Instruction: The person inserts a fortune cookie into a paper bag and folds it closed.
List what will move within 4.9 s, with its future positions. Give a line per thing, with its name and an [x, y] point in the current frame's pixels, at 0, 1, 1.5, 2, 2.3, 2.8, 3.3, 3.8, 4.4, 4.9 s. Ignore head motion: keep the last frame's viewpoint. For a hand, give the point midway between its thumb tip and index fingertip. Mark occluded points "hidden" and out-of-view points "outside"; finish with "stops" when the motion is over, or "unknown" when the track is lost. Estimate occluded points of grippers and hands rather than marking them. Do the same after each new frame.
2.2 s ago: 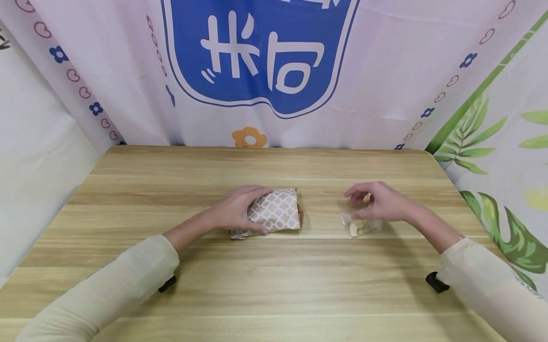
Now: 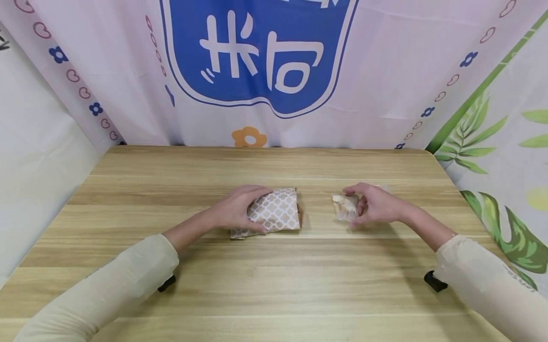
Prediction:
fortune cookie in clear wrapper: [346, 208] [343, 208] [342, 208] [340, 207] [339, 207] [338, 207] [336, 207] [334, 207] [328, 208] [325, 206]
right hand: [339, 208] [338, 209] [336, 208] [334, 209] [333, 209] [331, 210] [331, 208] [330, 209] [324, 210] [321, 208]

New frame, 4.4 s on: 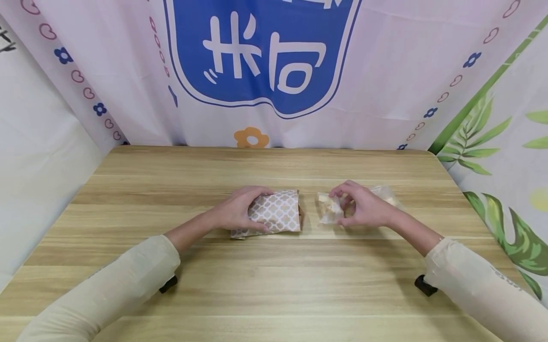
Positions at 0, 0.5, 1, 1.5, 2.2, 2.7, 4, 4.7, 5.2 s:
fortune cookie in clear wrapper: [330, 208] [327, 207] [318, 209] [311, 209] [308, 209] [310, 208] [306, 206] stops
right hand: [326, 210] [323, 208] [315, 208] [310, 206] [304, 206] [309, 205] [303, 204] [293, 209] [294, 208]

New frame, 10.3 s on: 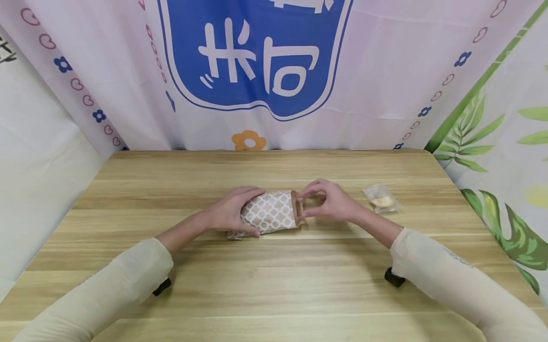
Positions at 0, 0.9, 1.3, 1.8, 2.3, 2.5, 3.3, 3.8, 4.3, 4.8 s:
fortune cookie in clear wrapper: [382, 200] [382, 200] [382, 200] [375, 198] [372, 197] [369, 199] [359, 203] [355, 203] [351, 200] [344, 200]
right hand: [293, 206] [341, 187] [361, 183] [366, 195] [365, 196] [363, 195] [358, 201] [353, 202] [350, 200] [344, 201]

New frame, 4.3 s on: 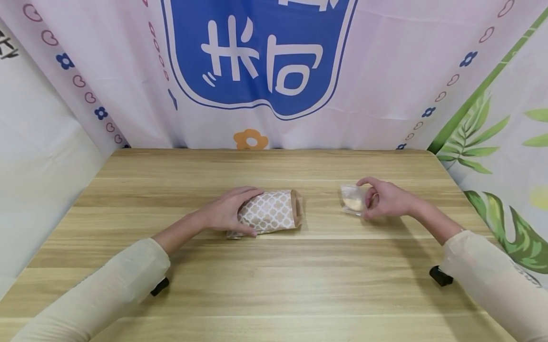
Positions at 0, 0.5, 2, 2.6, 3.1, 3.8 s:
fortune cookie in clear wrapper: [354, 200] [347, 200] [341, 202] [337, 201] [331, 200] [321, 203]
right hand: [352, 201] [346, 201] [336, 202] [333, 201] [327, 201] [317, 201]

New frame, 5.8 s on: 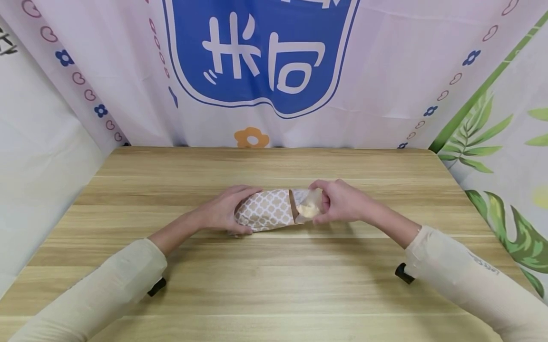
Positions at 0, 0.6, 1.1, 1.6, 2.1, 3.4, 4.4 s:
fortune cookie in clear wrapper: [307, 206] [305, 208] [301, 208] [299, 208] [298, 208] [295, 207] [295, 205]
right hand: [304, 205] [301, 207] [295, 206] stops

